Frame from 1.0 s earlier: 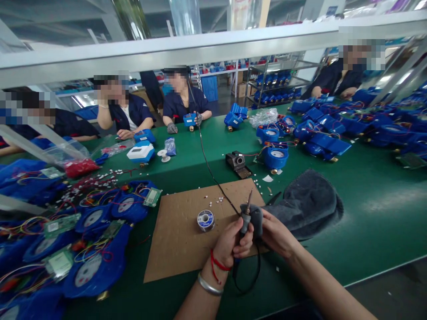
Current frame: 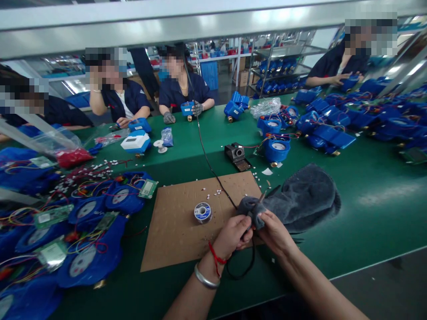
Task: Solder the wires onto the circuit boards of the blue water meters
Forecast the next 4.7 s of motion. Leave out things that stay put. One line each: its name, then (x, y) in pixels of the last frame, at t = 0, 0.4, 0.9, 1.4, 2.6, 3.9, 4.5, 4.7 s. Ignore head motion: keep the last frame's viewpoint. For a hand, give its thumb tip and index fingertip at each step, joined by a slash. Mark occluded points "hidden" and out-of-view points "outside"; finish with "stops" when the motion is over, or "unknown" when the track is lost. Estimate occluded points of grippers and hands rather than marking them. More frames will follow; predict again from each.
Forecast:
dark gray cloth: (300, 198) (298, 198) (296, 198) (294, 197) (290, 198) stops
left hand: (251, 217)/(252, 229) (248, 218)/(251, 223) (249, 220)/(257, 236) (252, 219)/(251, 233) (252, 219)/(255, 235) (249, 218)/(262, 234) (249, 221)/(263, 238) (248, 217)/(261, 231)
right hand: (256, 214)/(255, 216) (252, 210)/(249, 210) (259, 216)/(249, 208) (254, 212)/(250, 205) (257, 214)/(252, 209) (259, 214)/(254, 214) (259, 215)/(258, 224) (257, 212)/(255, 217)

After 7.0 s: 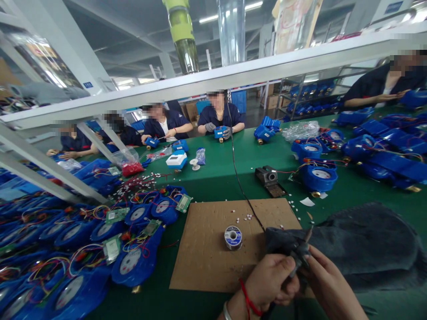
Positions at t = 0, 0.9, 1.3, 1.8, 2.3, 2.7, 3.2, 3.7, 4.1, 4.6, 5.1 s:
gray-handled soldering iron: (296, 259) (298, 261) (298, 260) (298, 261) (295, 257) (292, 253) (290, 252) (290, 251) (287, 248) stops
dark gray cloth: (357, 247) (354, 246) (362, 244) (363, 244) (361, 243) (358, 244) (354, 247) (356, 246) (390, 253) (409, 259) (406, 256)
left hand: (293, 258)/(301, 276) (292, 258)/(318, 282) (293, 257)/(315, 281) (293, 257)/(315, 281) (290, 254)/(309, 276) (287, 251)/(306, 272) (287, 250)/(305, 270) (288, 250)/(303, 267) (288, 250)/(296, 261) (283, 246)/(293, 259) (285, 246)/(290, 258)
right hand: (300, 253)/(293, 246) (299, 253)/(296, 258) (305, 255)/(299, 259) (309, 255)/(302, 260) (315, 246)/(305, 249) (330, 245)/(320, 243) (355, 246)/(345, 241) (388, 246)/(378, 239) outside outside outside

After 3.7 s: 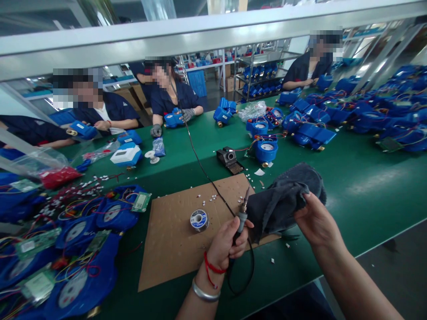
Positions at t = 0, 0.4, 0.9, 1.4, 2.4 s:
dark gray cloth: (286, 198) (304, 196) (313, 197) (312, 195) (303, 196)
left hand: (240, 217)/(252, 226) (241, 216)/(248, 223) stops
right hand: (302, 192)/(297, 188) (360, 183)/(362, 178) (388, 180)/(405, 167) (356, 182)/(364, 172) (290, 206)/(285, 201)

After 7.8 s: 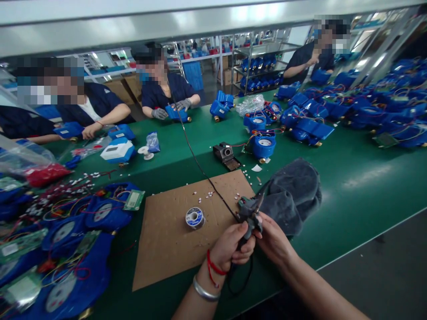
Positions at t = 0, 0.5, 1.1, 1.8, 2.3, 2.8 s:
gray-handled soldering iron: (250, 224) (249, 220) (249, 220) (248, 218) (241, 214) (227, 210)
dark gray cloth: (288, 196) (287, 197) (286, 196) (283, 196) (283, 199) (315, 185)
left hand: (247, 221)/(261, 238) (249, 221)/(250, 233) (251, 222)/(252, 236) (249, 222)/(252, 233) (239, 215)/(249, 223) (227, 210)/(239, 214)
right hand: (256, 218)/(252, 221) (253, 215)/(249, 216) (255, 214)/(250, 216) (252, 215)/(250, 217) (275, 200)/(271, 198) unknown

